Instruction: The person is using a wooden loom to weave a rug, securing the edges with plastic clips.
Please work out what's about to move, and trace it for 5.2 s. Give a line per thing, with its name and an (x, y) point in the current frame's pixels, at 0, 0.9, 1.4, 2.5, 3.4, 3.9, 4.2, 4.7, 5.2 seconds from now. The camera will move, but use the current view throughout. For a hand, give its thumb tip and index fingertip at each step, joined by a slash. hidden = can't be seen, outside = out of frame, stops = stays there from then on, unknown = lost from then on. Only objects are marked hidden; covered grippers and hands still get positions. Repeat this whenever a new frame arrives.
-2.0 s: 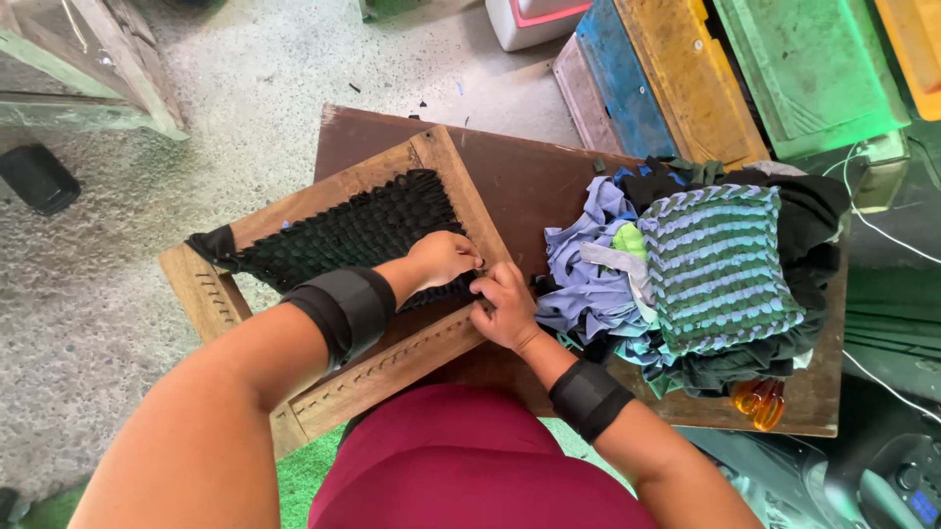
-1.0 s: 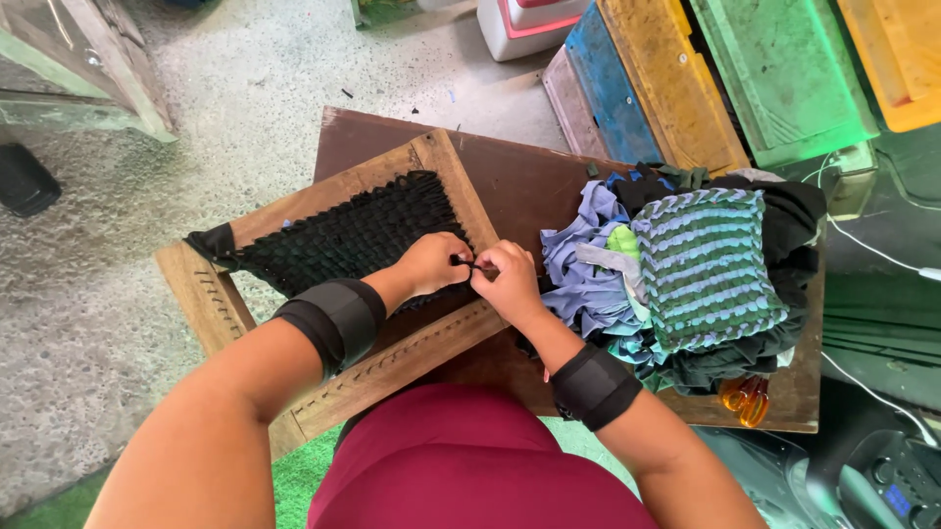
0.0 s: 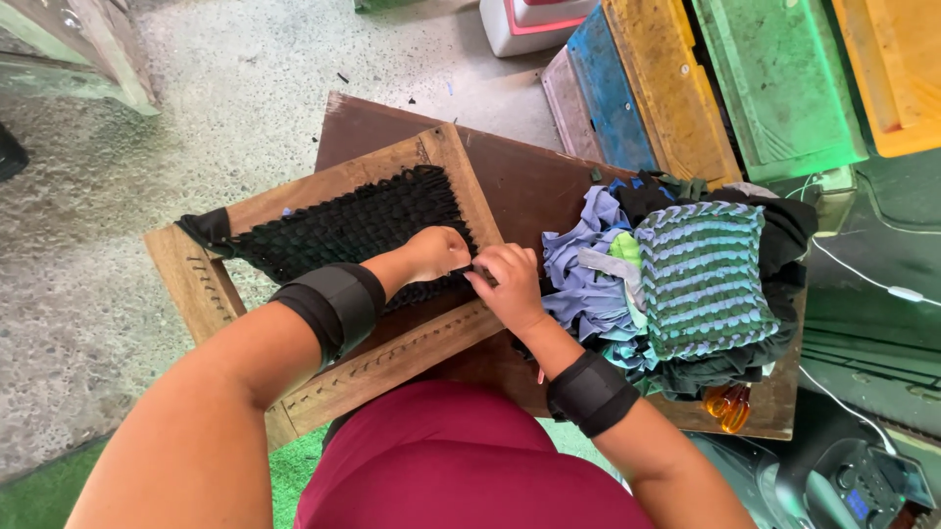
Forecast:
small brown-handled hook tool: (485, 275) (491, 264) (484, 295) (483, 298) (491, 275) (486, 266) stops
left hand: (467, 257)/(465, 258) (466, 274)/(475, 256) (464, 266)/(472, 258) (465, 259)/(465, 250) (466, 278)/(468, 265) (469, 268)/(459, 261) (462, 252)/(460, 253) (464, 255)/(460, 254) (462, 264)/(462, 258)
right hand: (468, 276)/(478, 266) (480, 267)/(484, 262) (474, 299)/(476, 284) (474, 297)/(476, 283) (479, 277)/(487, 269) (470, 267)/(477, 259) (470, 275)/(476, 261) (477, 261)/(474, 252) (471, 276)/(474, 267)

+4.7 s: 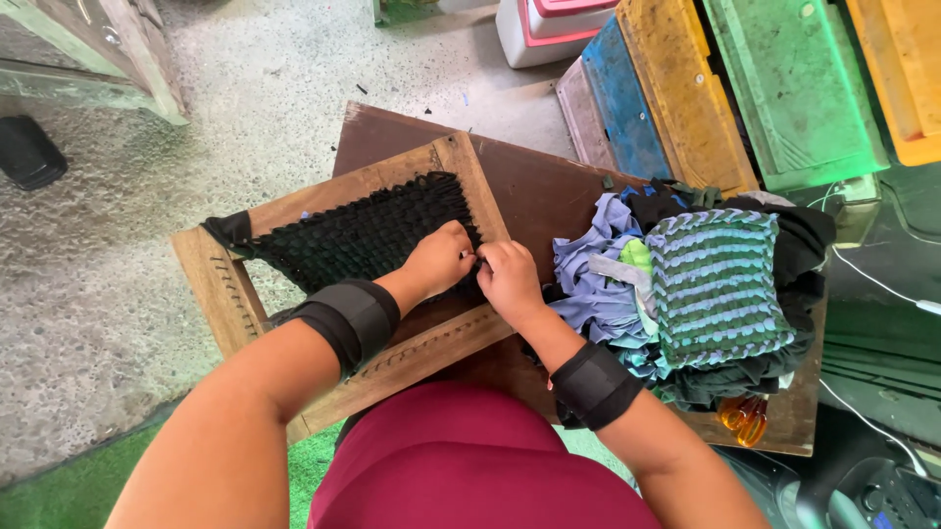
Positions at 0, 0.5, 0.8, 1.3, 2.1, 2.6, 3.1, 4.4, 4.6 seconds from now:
wooden loom frame with black weave: (363, 270) (363, 270) (359, 281) (373, 301) stops
small brown-handled hook tool: (484, 264) (487, 272) (487, 285) (497, 342) (508, 354) (507, 359) (505, 357) (512, 333) (511, 333)
left hand: (473, 258)/(468, 257) (471, 266)/(471, 261) (438, 243)/(433, 216) (424, 287)/(417, 217) (494, 317)/(488, 315) (480, 319)/(483, 316) (491, 315)/(481, 306) (492, 330)/(492, 314) (492, 326)/(492, 319)
right hand: (485, 263)/(482, 254) (479, 279)/(482, 269) (485, 291)/(483, 281) (495, 349)/(489, 336) (504, 362)/(492, 340) (502, 367)/(491, 343) (500, 366)/(492, 342) (503, 332)/(508, 328) (501, 332)/(507, 328)

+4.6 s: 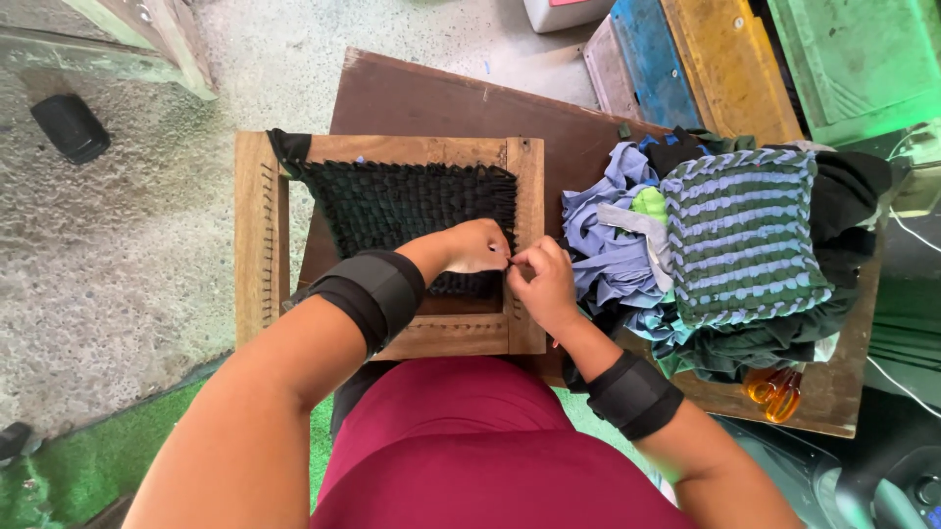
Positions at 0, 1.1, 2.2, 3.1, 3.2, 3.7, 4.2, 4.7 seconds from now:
small brown-handled hook tool: (523, 270) (513, 264) (510, 290) (511, 289) (512, 290) (525, 265) (517, 261) (512, 260)
left hand: (505, 267)/(506, 261) (502, 251)/(501, 250) (486, 249)/(490, 248) (520, 256)/(518, 249) (522, 252)/(519, 247) (502, 260)/(502, 253) (494, 247)/(491, 246) (497, 242)/(496, 244)
right hand: (513, 269)/(518, 264) (511, 259)/(512, 251) (500, 286)/(501, 275) (502, 285)/(503, 275) (502, 284)/(503, 275) (512, 262)/(518, 260) (497, 259)/(506, 244) (505, 256)/(512, 255)

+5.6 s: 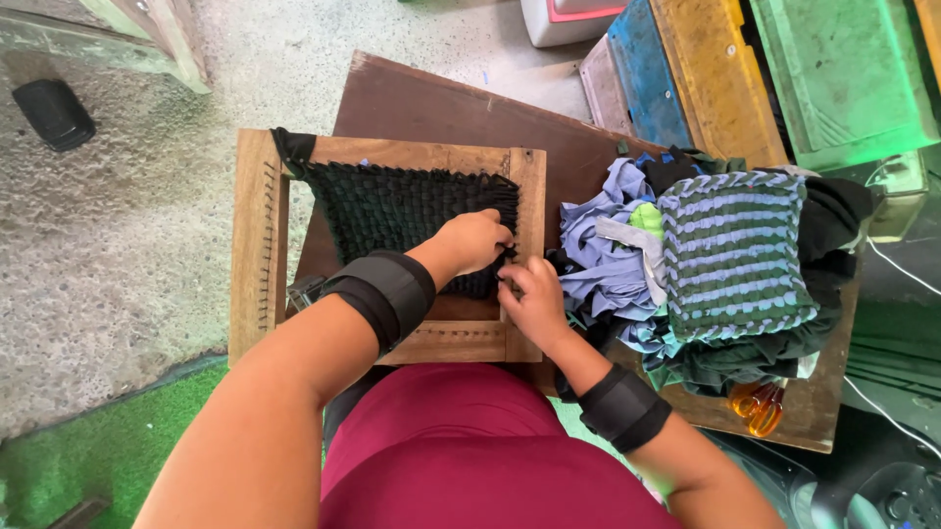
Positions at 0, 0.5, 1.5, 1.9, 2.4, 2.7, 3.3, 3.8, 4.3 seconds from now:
small brown-handled hook tool: (513, 287) (510, 290) (511, 291) (512, 288) (526, 268) (528, 259) (514, 261) (516, 256) (510, 277)
left hand: (499, 251)/(510, 244) (489, 248)/(487, 247) (513, 258)/(507, 249) (516, 258)/(514, 255) (506, 261)/(505, 252) (505, 257)/(506, 248) (497, 245)/(497, 241) stops
right hand: (503, 286)/(504, 275) (503, 286)/(502, 277) (502, 290)/(504, 280) (500, 286)/(504, 277) (513, 269)/(515, 263) (516, 257)/(520, 252) (496, 264)/(507, 258) (514, 253)/(514, 248) (497, 277)/(501, 266)

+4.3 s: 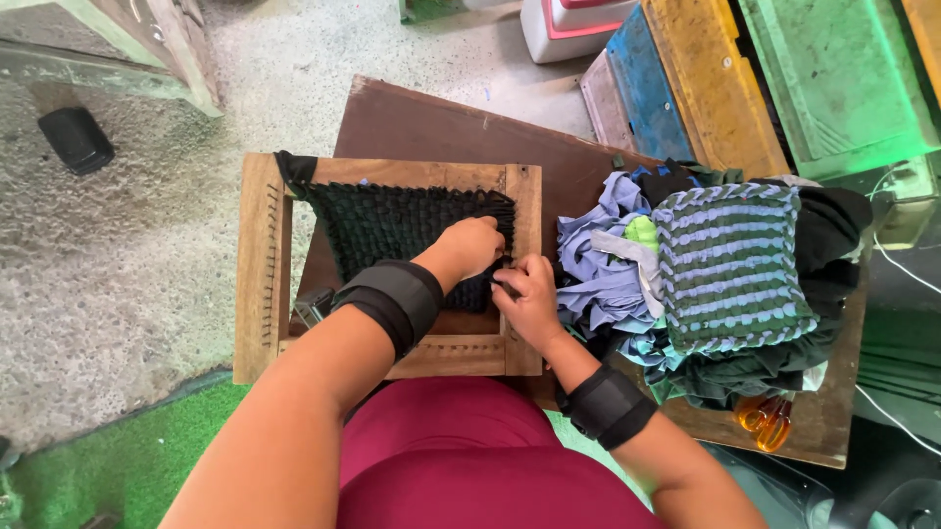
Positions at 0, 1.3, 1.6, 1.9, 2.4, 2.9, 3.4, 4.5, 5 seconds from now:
small brown-handled hook tool: (507, 288) (522, 266) (521, 259) (520, 260) (514, 264) (513, 268) (509, 282) stops
right hand: (495, 287)/(498, 277) (509, 266)/(512, 259) (509, 257)/(517, 252) (504, 256)/(511, 254) (506, 262)/(512, 259) (505, 265)/(506, 261) (498, 278)/(501, 268) stops

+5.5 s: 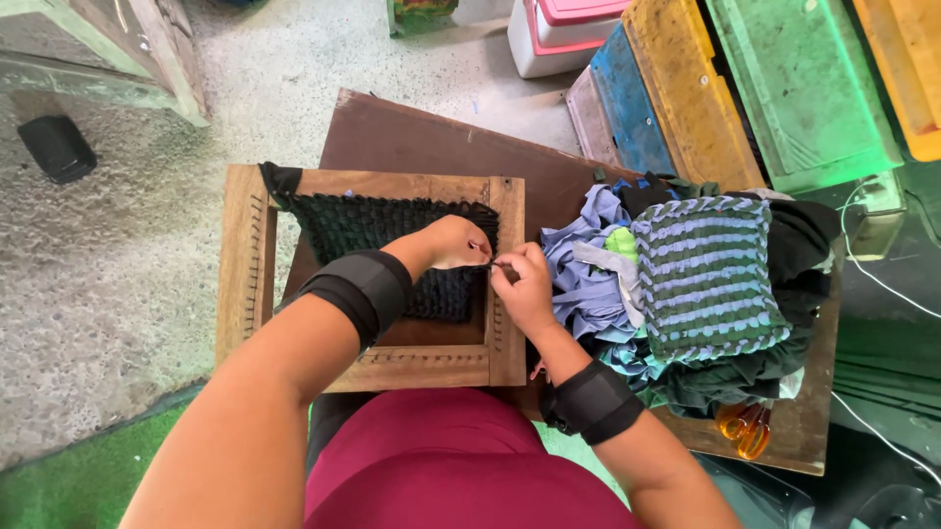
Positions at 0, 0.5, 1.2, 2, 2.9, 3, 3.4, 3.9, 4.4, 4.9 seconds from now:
small brown-handled hook tool: (507, 272) (501, 260) (494, 264) (494, 287) (495, 290) (495, 291) (495, 292) (503, 276) (495, 256) (490, 267)
right hand: (492, 269)/(498, 264) (486, 258)/(495, 252) (490, 262)/(496, 258) (485, 285)/(483, 274) (489, 283)/(488, 276) (490, 285)/(488, 276) (490, 284)/(488, 277) (491, 275)/(495, 270) (485, 253)/(489, 245) (479, 264)/(486, 262)

